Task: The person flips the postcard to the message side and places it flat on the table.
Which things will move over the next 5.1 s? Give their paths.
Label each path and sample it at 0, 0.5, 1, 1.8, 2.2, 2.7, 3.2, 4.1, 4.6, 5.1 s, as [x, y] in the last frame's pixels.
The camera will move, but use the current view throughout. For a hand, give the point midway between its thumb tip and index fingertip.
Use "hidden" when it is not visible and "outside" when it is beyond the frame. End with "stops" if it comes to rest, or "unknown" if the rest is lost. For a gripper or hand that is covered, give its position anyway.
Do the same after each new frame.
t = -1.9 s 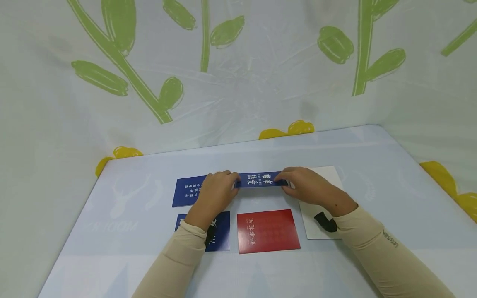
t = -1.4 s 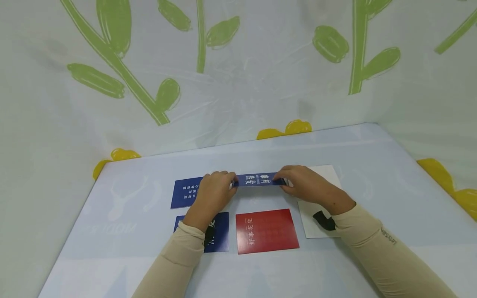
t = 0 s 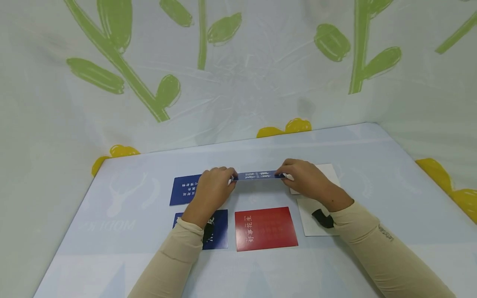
left hand: [235, 181] [235, 180] [235, 178] [234, 176] [234, 175] [234, 173] [232, 169] stops
right hand: [278, 180] [278, 178] [278, 178] [279, 175] [279, 174] [278, 170] [276, 170] stops

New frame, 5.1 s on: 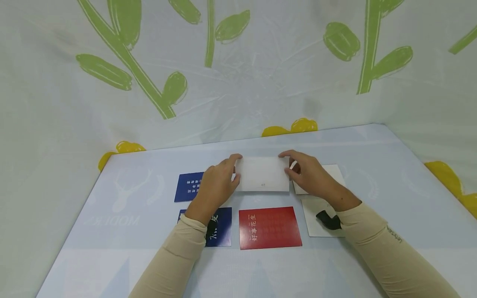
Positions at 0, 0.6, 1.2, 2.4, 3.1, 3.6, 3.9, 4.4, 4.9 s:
blue postcard with white lettering and white back: [262, 174] [263, 176] [262, 179] [262, 180] stops
left hand: [240, 167] [240, 170] [240, 172] [241, 177] [240, 178] [241, 180] [242, 184] stops
right hand: [281, 166] [280, 167] [278, 172] [277, 174] [275, 186] stops

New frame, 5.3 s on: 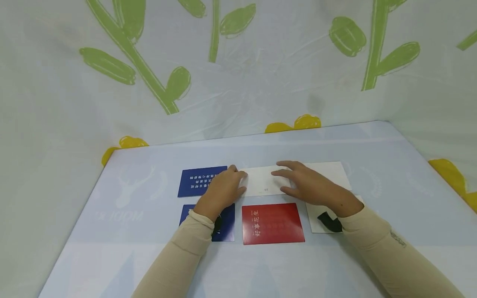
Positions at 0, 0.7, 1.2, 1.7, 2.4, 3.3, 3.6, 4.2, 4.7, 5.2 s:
left hand: [245, 183] [245, 182] [253, 185] [257, 198] [259, 219] [259, 224] [257, 224] stops
right hand: [277, 186] [283, 210] [284, 216] [284, 221] stops

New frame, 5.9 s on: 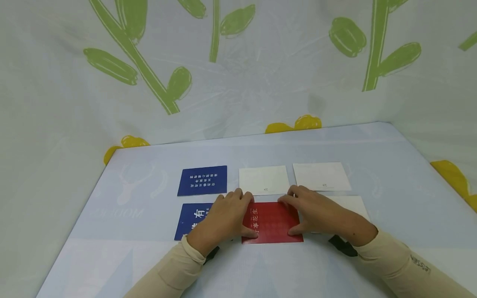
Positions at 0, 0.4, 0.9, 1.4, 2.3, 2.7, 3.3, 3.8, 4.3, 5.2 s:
red postcard with white back: [271, 222] [272, 222] [272, 222] [271, 221] [270, 219] [269, 216] [268, 212] [269, 209] [269, 204] [269, 199]
left hand: [254, 220] [255, 221] [252, 217] [251, 214] [247, 208] [246, 205] [245, 203] [245, 201] [244, 197] [242, 197]
right hand: [282, 221] [282, 221] [283, 219] [285, 211] [287, 207] [288, 207] [288, 204] [290, 203] [291, 200] [291, 198]

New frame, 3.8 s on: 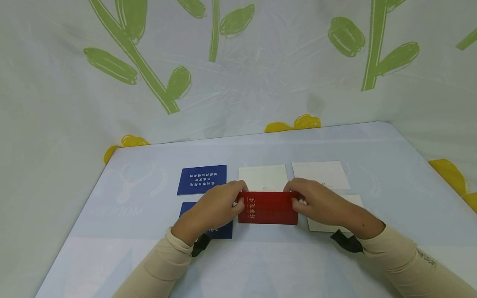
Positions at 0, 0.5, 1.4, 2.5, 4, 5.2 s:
red postcard with white back: [268, 208] [268, 203] [268, 198] [267, 202] [268, 210] [268, 214]
left hand: [244, 200] [244, 196] [241, 196] [241, 206] [252, 222] [250, 228]
right hand: [289, 202] [290, 198] [290, 197] [291, 204] [293, 221] [281, 226]

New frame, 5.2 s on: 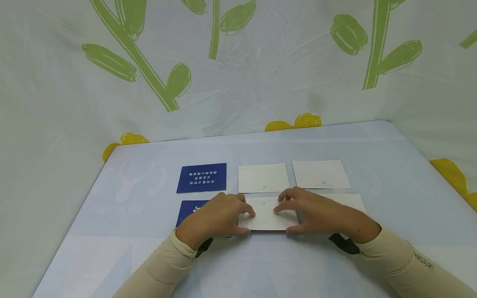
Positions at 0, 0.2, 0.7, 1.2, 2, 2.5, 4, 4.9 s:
left hand: [251, 227] [251, 228] [251, 228] [251, 227] [251, 227] [250, 227] [214, 226] [210, 227]
right hand: [281, 225] [281, 225] [281, 226] [281, 226] [279, 224] [271, 221] stops

